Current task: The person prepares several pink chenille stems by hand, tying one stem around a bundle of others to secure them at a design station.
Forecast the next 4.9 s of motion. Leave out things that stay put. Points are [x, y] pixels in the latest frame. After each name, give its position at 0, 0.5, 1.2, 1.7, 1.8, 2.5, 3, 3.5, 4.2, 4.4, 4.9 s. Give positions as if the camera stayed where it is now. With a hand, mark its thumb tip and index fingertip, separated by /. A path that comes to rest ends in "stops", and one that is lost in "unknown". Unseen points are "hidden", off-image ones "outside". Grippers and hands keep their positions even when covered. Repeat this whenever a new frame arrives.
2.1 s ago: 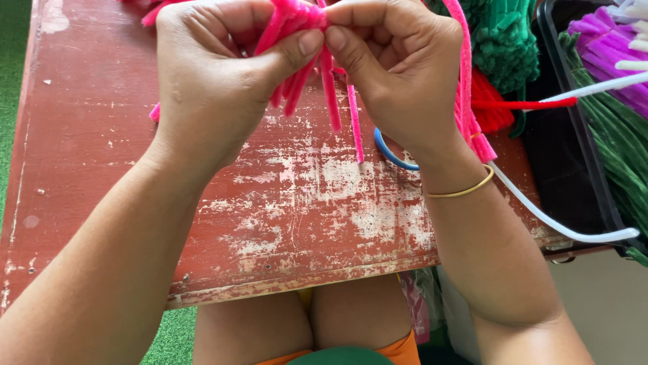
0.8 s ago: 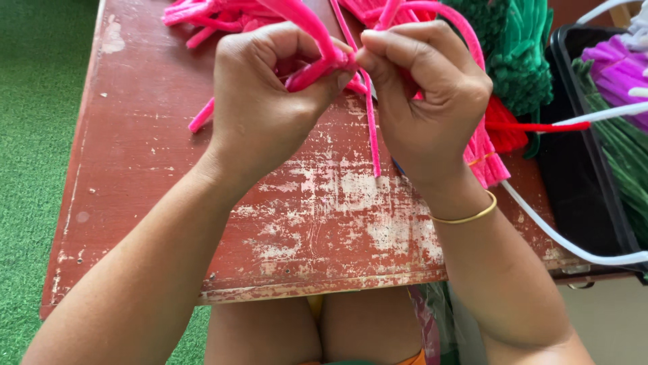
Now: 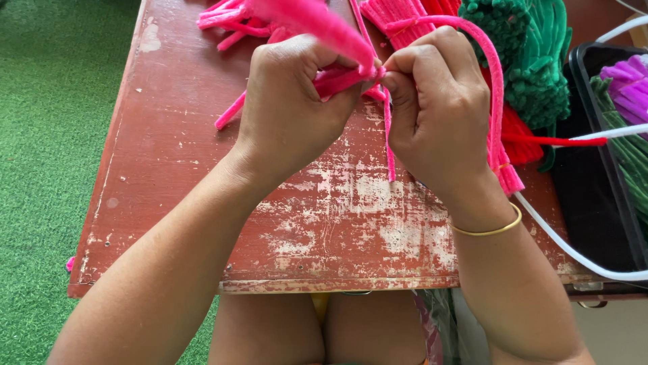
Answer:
pink chenille stem bunch folded into a petal: [339, 77] [344, 75] [344, 69] [324, 56] [327, 57] [310, 54] [354, 46] [364, 78] [349, 74] [347, 70] [321, 43]
left hand: [374, 80]/[376, 66] [378, 87]/[376, 60] [379, 79]/[377, 68] [347, 40]/[342, 33] [350, 45]/[345, 32] [329, 35]/[323, 35] [360, 41]/[358, 36] [363, 55]/[367, 46] [382, 88]/[375, 56] [380, 82]/[375, 47] [352, 42]/[323, 23]
right hand: [388, 61]/[393, 75] [382, 62]/[384, 69] [390, 63]/[391, 63] [354, 83]/[367, 43] [358, 77]/[364, 51] [342, 88]/[345, 44] [333, 100]/[336, 92] [402, 42]/[391, 23] [395, 54]/[392, 66] [385, 60]/[382, 57] [358, 77]/[361, 44]

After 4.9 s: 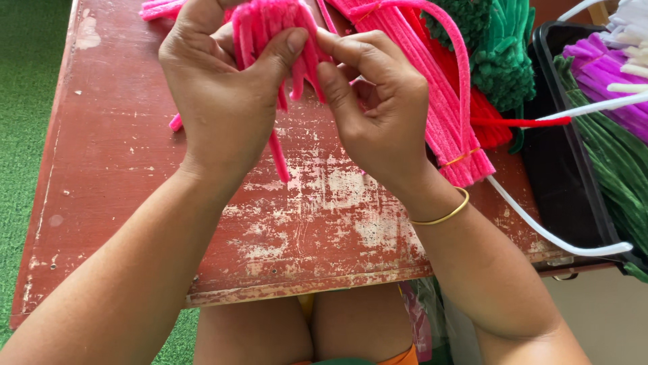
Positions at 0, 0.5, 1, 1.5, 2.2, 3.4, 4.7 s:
pink chenille stem bunch folded into a petal: [273, 30] [283, 32] [290, 36] [292, 50] [277, 43] [261, 31] [280, 35]
left hand: [307, 28]/[272, 7] [314, 34]/[297, 0] [318, 38]/[308, 1] [304, 33]/[291, 12] [306, 24]/[293, 8] [301, 26]/[288, 9] [313, 50]/[300, 11]
right hand: [317, 65]/[316, 30] [329, 59]/[329, 29] [319, 71]/[321, 56] [304, 87]/[302, 80] [315, 69]/[316, 46] [298, 88]/[303, 51] [319, 66]/[326, 41]

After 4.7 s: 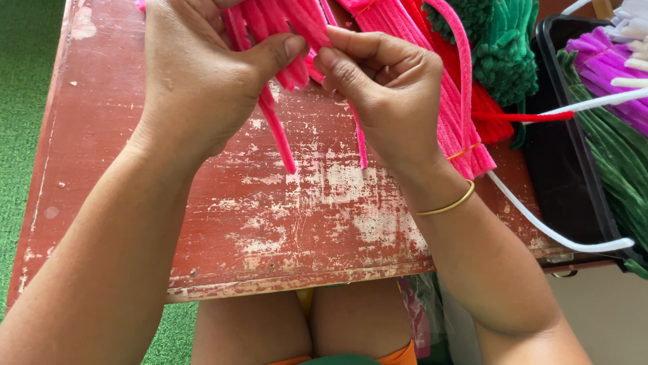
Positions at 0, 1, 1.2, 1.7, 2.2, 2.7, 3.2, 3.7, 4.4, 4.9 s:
pink chenille stem bunch folded into a petal: [278, 25] [277, 24] [273, 24] [271, 25] [285, 19] [275, 20] [286, 17] [277, 18] [270, 16] [292, 16]
left hand: [312, 41]/[299, 0] [299, 46]/[293, 15] [303, 42]/[290, 10] [307, 30]/[280, 14] [304, 32]/[284, 24] [302, 29]/[278, 16] [304, 26]/outside [307, 29]/outside [311, 30]/[278, 5] [294, 0]/outside
right hand: [319, 58]/[326, 32] [310, 70]/[317, 42] [305, 73]/[309, 49] [305, 65]/[315, 33] [311, 61]/[318, 34] [299, 72]/[307, 39] [315, 55]/[322, 31] [291, 78]/[303, 44] [298, 77]/[303, 44] [315, 55]/[319, 31]

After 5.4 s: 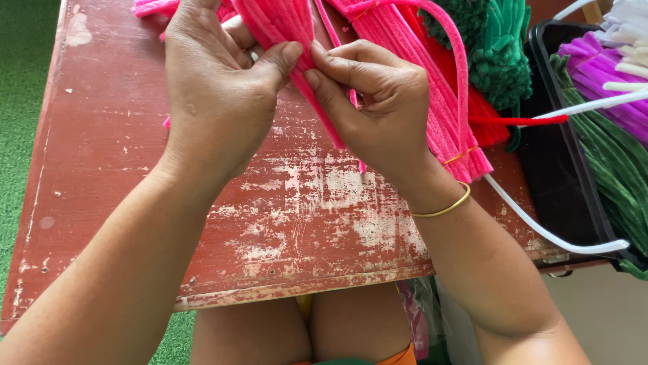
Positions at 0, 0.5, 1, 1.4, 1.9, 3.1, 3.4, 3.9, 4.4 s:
pink chenille stem bunch folded into a petal: [278, 22] [289, 37] [287, 55] [273, 108] [275, 93] [273, 44] [278, 70] [267, 115] [288, 88]
left hand: [304, 49]/outside [287, 6]/[287, 7] [260, 15]/[281, 25] [308, 82]/[312, 112] [308, 120]/[317, 113] outside [279, 28]/[292, 44] [312, 102]/[297, 136] [307, 79]/[302, 118]
right hand: [303, 75]/[307, 49] [313, 65]/[315, 46] [320, 66]/[322, 49] [301, 82]/[293, 78] [305, 90]/[302, 84] [300, 77]/[305, 66] [308, 74]/[305, 64] [293, 89]/[297, 85] [322, 61]/[318, 49]

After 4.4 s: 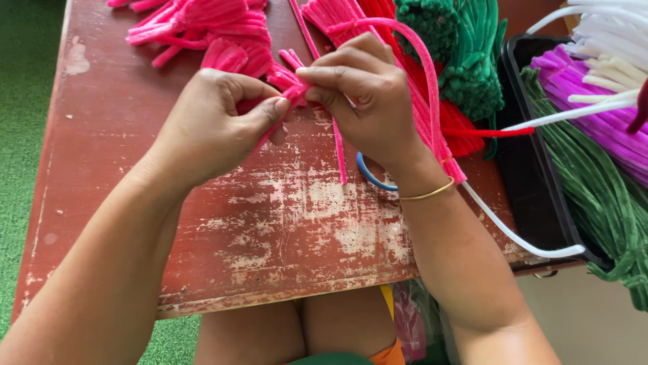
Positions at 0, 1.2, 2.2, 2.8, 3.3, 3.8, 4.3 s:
pink chenille stem bunch folded into a petal: [271, 109] [264, 73] [260, 89] [297, 113] [269, 98] [257, 112] [274, 138]
left hand: [290, 100]/[286, 135] [275, 66]/[267, 87] [292, 74]/[291, 112] [295, 102]/[267, 142] [308, 92]/[308, 119] [277, 73]/[295, 91] [300, 115]/[318, 125]
right hand: [302, 84]/[298, 74] [302, 92]/[305, 90] [298, 104]/[313, 91] [294, 104]/[302, 108] [311, 95]/[309, 91] [309, 88]/[321, 77] [314, 98]/[302, 92]

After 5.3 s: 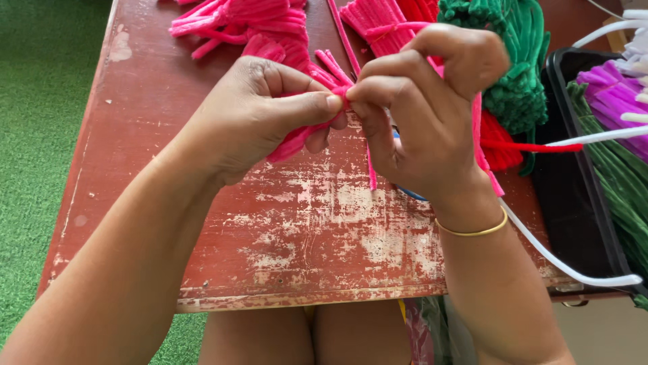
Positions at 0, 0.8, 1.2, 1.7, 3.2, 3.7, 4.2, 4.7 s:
pink chenille stem bunch folded into a petal: [309, 127] [318, 76] [295, 26] [357, 89] [303, 91] [291, 90] stops
single long pink chenille stem: [346, 49] [346, 49] [346, 49] [346, 49] [389, 49] [294, 66] [276, 31] [329, 175]
left hand: [346, 102]/[345, 127] [331, 77]/[324, 67] [327, 60]/[320, 49] [338, 120]/[338, 130] [321, 88]/[323, 60] outside/[269, 9] outside [331, 72]/[330, 39]
right hand: [359, 93]/[357, 95] [339, 85]/[343, 72] [312, 96]/[327, 87] [323, 105]/[335, 79] [395, 62]/[390, 40] [323, 101]/[318, 82] [397, 40]/[394, 35] [325, 96]/[329, 70]

